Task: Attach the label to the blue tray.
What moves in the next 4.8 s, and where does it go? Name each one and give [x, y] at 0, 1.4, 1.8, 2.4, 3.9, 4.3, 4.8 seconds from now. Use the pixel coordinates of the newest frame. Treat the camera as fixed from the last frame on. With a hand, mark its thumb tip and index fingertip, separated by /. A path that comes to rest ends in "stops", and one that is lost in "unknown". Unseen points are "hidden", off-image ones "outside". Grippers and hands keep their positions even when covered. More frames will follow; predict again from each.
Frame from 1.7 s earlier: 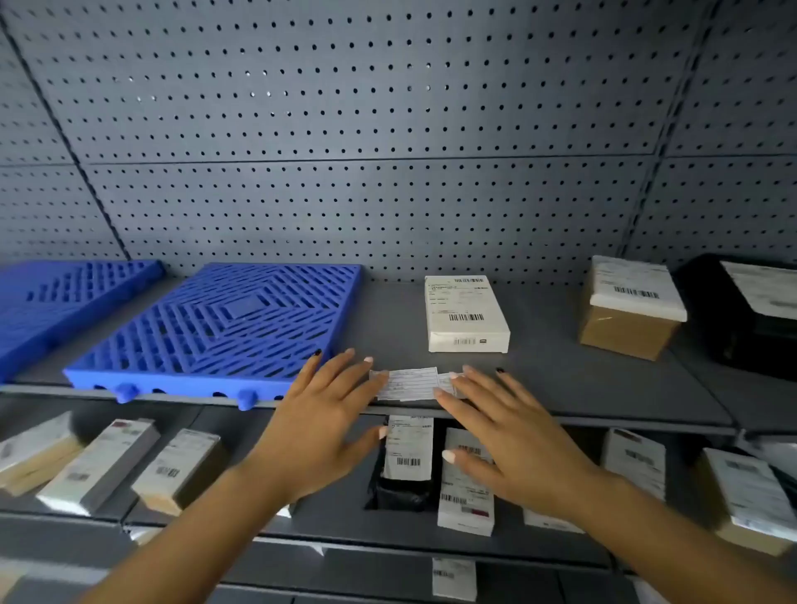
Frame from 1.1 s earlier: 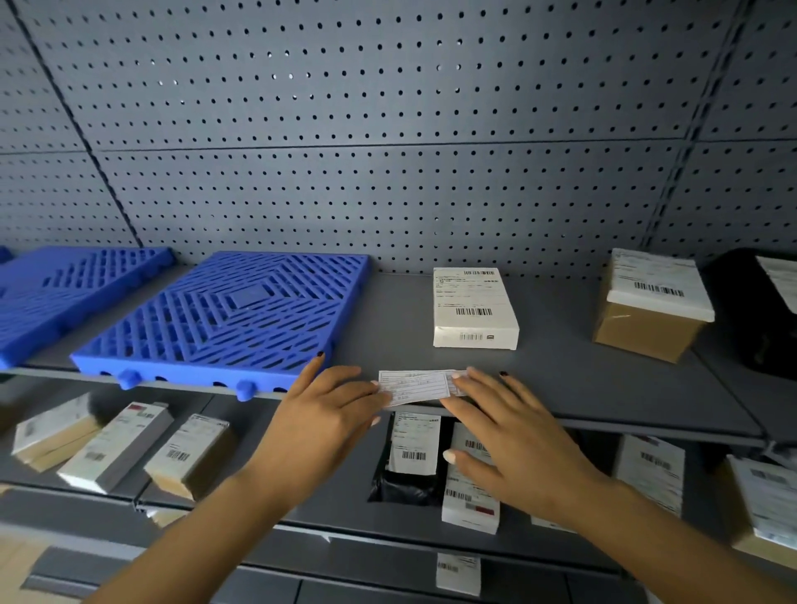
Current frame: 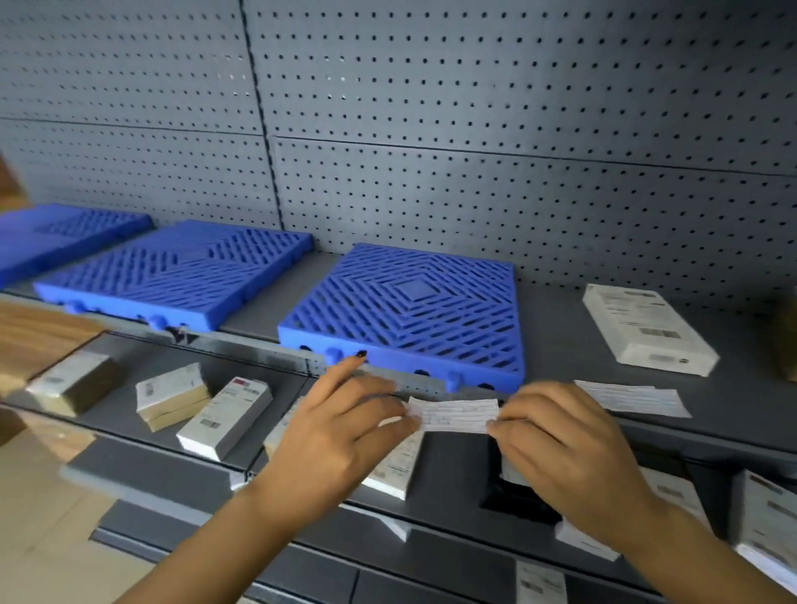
white paper label: [453, 415] outside outside stops
left hand: [405, 417]/[420, 412] outside outside outside outside [52, 376]/[101, 335] [363, 413]/[414, 377]
right hand: [498, 416]/[502, 423] outside outside outside outside [24, 434]/[75, 395] [382, 459]/[419, 422]

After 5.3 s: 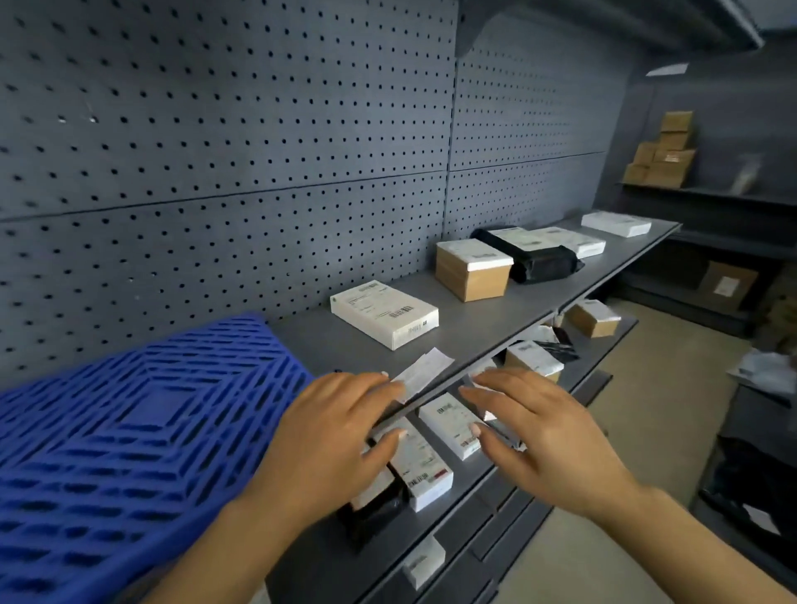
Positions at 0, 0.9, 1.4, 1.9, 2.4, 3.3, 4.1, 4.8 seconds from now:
white paper label: [421, 372] [421, 376] [424, 386] [374, 429] outside outside hidden hidden
left hand: [401, 432]/[400, 391] [423, 402]/[417, 396] [407, 413]/[415, 400] [349, 462]/[348, 458] outside unknown
right hand: [477, 422]/[464, 389] [464, 381]/[444, 362] [457, 378]/[445, 376] [421, 411]/[413, 408] outside outside unknown

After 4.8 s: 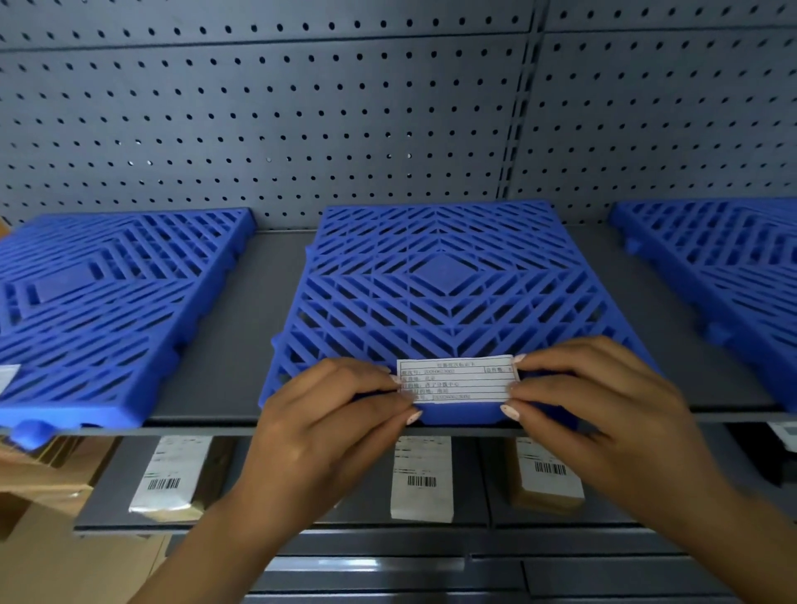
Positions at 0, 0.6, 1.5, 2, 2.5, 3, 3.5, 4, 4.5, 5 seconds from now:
white paper label: [457, 380] [480, 374] stops
left hand: [410, 401]/[404, 387] [500, 374]/[491, 324] outside outside outside outside outside outside outside outside
right hand: [510, 397]/[508, 382] [637, 389]/[621, 344] outside outside outside outside outside outside outside outside

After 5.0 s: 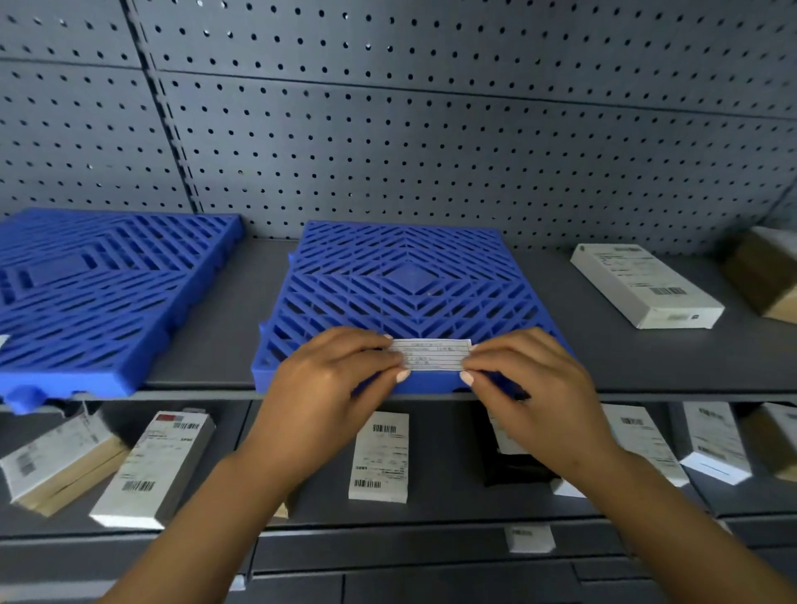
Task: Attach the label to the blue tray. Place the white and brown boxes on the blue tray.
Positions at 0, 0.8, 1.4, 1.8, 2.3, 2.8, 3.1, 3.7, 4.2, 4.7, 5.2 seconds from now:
flat white box: [645, 285] [645, 285] [645, 285] [645, 285] [646, 280] [656, 281] [683, 270] [480, 336] outside outside outside
brown cardboard box with white top: [766, 271] [766, 271] [766, 271] [766, 271] [776, 265] [759, 271] [763, 275] [617, 310] [311, 397] [147, 286] [59, 260]
left hand: [401, 370]/[403, 357] [497, 376]/[477, 318] outside outside/[745, 271] [724, 313]/[694, 272] [721, 312]/[705, 272] [747, 314]/[735, 267] [577, 455]/[561, 359] outside/[85, 517] outside outside
right hand: [467, 368]/[464, 361] [583, 382]/[570, 349] outside outside outside [774, 312]/[781, 274] [788, 312]/outside [683, 413]/[674, 331] [275, 591]/[255, 457] [97, 387]/[75, 300] outside

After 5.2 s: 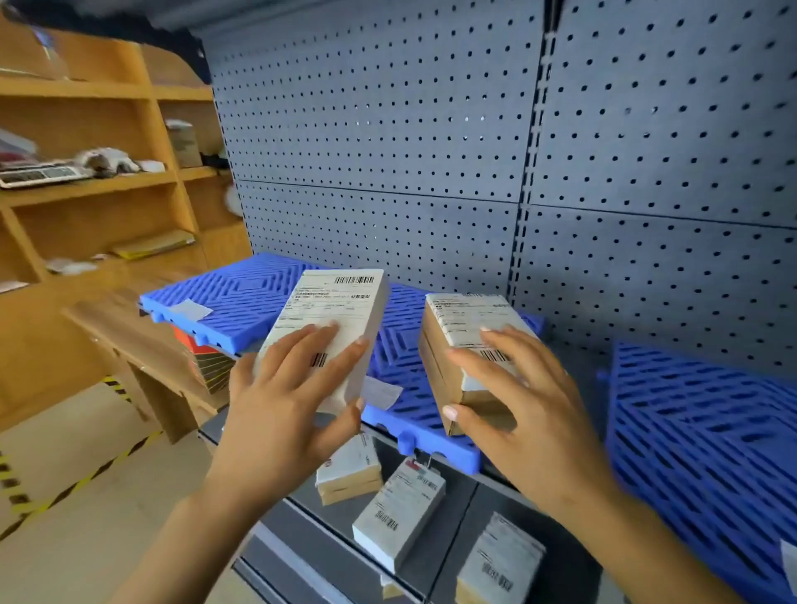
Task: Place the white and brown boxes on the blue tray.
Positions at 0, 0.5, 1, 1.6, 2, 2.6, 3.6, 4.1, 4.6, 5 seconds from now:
flat white box: [324, 335] [329, 297] [335, 302] [354, 292] [570, 346] [740, 406] [790, 417] stops
brown cardboard box with white top: [476, 356] [468, 323] [466, 318] [472, 321] stops
left hand: [358, 399]/[359, 339] [332, 343]/[344, 301] [330, 341]/[345, 301] [350, 348]/[368, 299] [595, 440]/[611, 365] outside/[796, 412] unknown
right hand: [455, 403]/[453, 349] [425, 352]/[434, 308] [421, 335]/[439, 297] [449, 346]/[474, 286] [726, 485]/[746, 401] outside unknown

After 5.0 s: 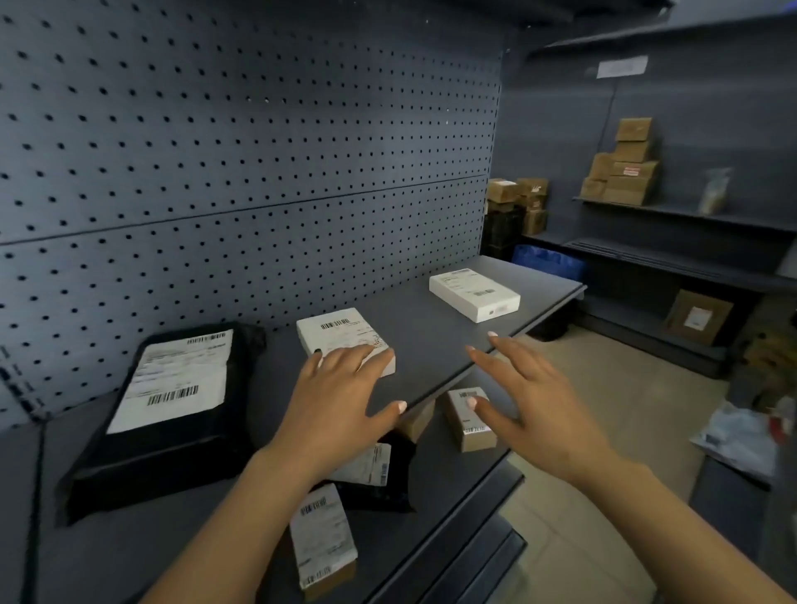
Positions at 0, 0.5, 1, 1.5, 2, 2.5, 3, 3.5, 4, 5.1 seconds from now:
flat white box: [344, 340] [344, 340] [360, 329] [363, 326] [335, 339] outside hidden hidden hidden hidden
flat white box: [473, 294] [473, 294] [473, 292] [464, 293] [430, 306] [176, 459] hidden hidden hidden hidden
left hand: [409, 397]/[394, 343] [416, 349]/[378, 316] [426, 330]/[377, 304] [421, 331]/[385, 307] [399, 358]/[362, 328] outside unknown
right hand: [472, 398]/[467, 351] [487, 330]/[470, 305] [493, 306]/[465, 286] [475, 310]/[463, 299] [457, 333]/[436, 308] [201, 595]/[170, 484] unknown

